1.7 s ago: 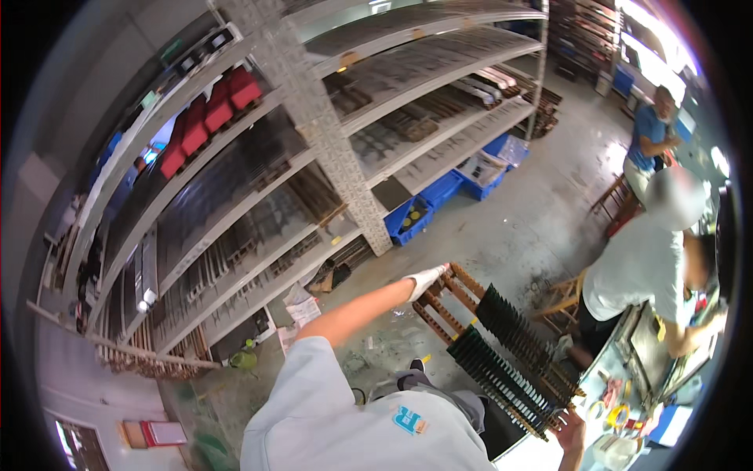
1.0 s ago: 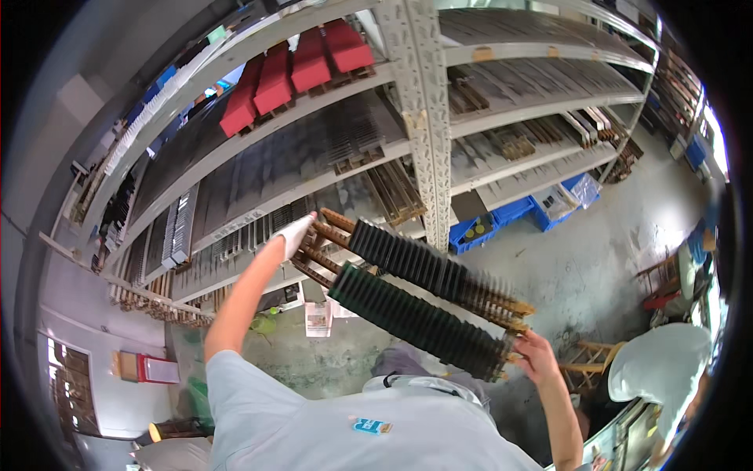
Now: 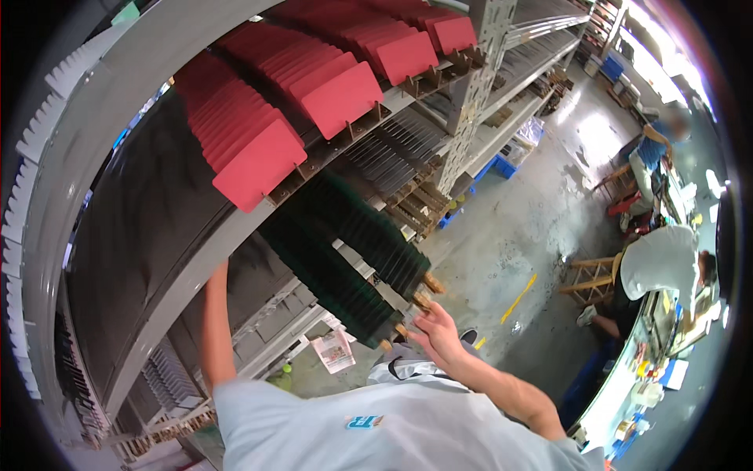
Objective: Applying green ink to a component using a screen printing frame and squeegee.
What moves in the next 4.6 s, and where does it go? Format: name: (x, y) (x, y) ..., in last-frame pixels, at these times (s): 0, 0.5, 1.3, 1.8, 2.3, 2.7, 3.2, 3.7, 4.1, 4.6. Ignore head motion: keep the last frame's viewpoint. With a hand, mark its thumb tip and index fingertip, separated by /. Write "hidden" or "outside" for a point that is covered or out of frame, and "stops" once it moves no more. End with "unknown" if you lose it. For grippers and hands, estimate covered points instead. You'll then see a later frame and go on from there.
wooden slotted rack of dark green plates: (341, 257) (289, 222) hidden hidden hidden hidden hidden hidden hidden hidden
left hand: (211, 235)/(210, 230) (337, 350)/(338, 337) (551, 348)/(556, 343) (597, 360)/(598, 362) (666, 331)/(663, 347) (683, 359)/(677, 380) (701, 335)/(697, 357) unknown
right hand: (418, 319)/(421, 303) (341, 276)/(342, 253) (505, 437)/(502, 434) (495, 400)/(494, 398) (599, 410)/(590, 399) unknown

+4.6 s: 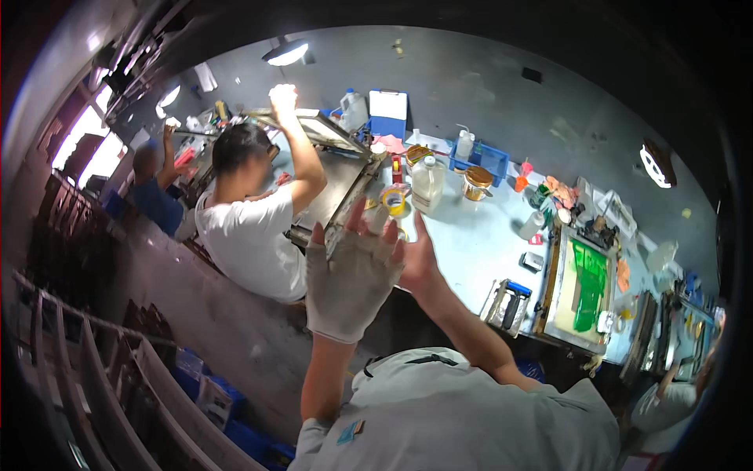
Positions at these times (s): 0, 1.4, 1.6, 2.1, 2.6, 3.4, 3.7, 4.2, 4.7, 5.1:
left hand: (328, 234)/(357, 198) (625, 274)/(623, 274) (602, 319)/(605, 325) (576, 337)/(583, 337) (590, 342)/(592, 341) (598, 352)/(595, 353) (598, 356)/(596, 358) (595, 353)/(596, 354) stops
right hand: (428, 206)/(383, 212) (674, 353)/(661, 342) (670, 354)/(654, 344) (661, 276)/(676, 272) (653, 284)/(664, 282) (642, 323)/(645, 304) (643, 316)/(644, 299) (618, 357)/(611, 327) (640, 311)/(639, 298) (633, 327)/(630, 325)

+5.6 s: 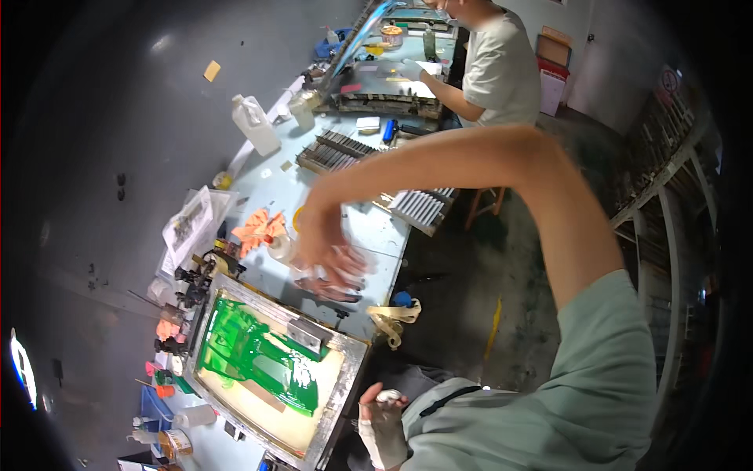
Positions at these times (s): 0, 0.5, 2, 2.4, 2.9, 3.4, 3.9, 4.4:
small metal squeegee with green blade: (304, 340) (304, 340) (304, 340) (309, 333) (295, 391) (228, 315) (290, 376) (273, 405)
left hand: (362, 406)/(381, 385) (368, 416)/(382, 392) outside/(317, 464) (305, 458)/(331, 457) (297, 467)/(322, 453) (295, 469)/(318, 453) (289, 470)/(308, 454) (293, 470)/(312, 453)
right hand: (356, 230)/(358, 226) (382, 307)/(393, 293) (366, 256)/(365, 256) (323, 322)/(323, 305) (332, 376)/(315, 372) (244, 302)/(233, 301) (321, 350)/(309, 358) (291, 390)/(281, 394)

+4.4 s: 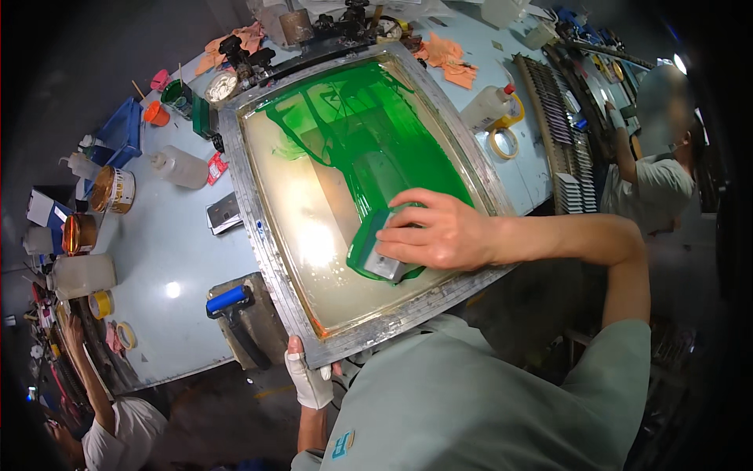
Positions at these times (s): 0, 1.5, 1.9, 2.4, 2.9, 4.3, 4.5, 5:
small metal squeegee with green blade: (386, 247) (369, 84) (467, 256) (389, 101) (475, 243) (342, 59) (410, 116) (382, 124)
right hand: (404, 240)/(388, 236) (386, 83)/(383, 76) (492, 252)/(488, 237) (408, 96)/(395, 88) (493, 228)/(477, 231) (364, 74)/(362, 65) (432, 121)/(418, 106) (403, 127)/(401, 121)

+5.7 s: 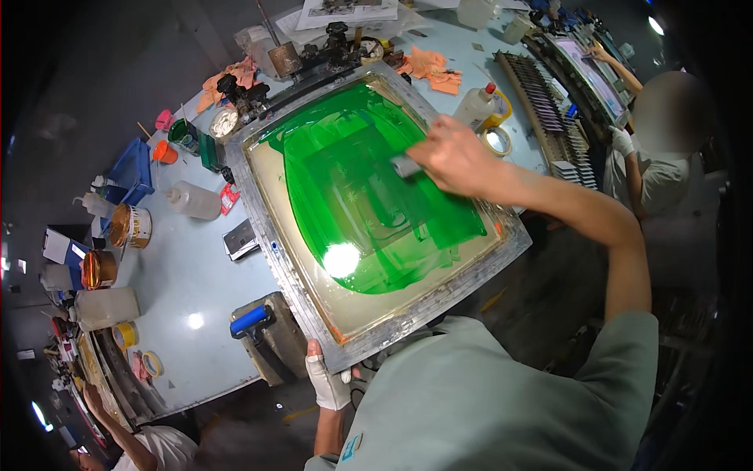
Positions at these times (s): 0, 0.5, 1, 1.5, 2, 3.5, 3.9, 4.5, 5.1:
metal screen printing frame with green ink: (371, 207) (373, 209) (370, 206) (376, 203) (375, 203) (377, 134) (376, 185) (368, 187) (352, 215)
small metal squeegee with green blade: (407, 166) (455, 218) (301, 197) (312, 128) (348, 107) (492, 112) hidden hidden hidden
left hand: (306, 341)/(336, 328) (308, 341)/(337, 324) (314, 337)/(340, 324) (315, 331)/(349, 327) (317, 331)/(345, 322) (203, 341)/(155, 312) (245, 338)/(202, 329) (320, 324)/(356, 314) (224, 334)/(205, 331)
right hand: (436, 165)/(429, 160) (472, 201)/(452, 205) (332, 186)/(331, 184) (333, 126)/(333, 123) (367, 104)/(356, 97) (488, 131)/(489, 122) (526, 191)/(528, 180) (528, 202)/(522, 186) (463, 285)/(443, 261)

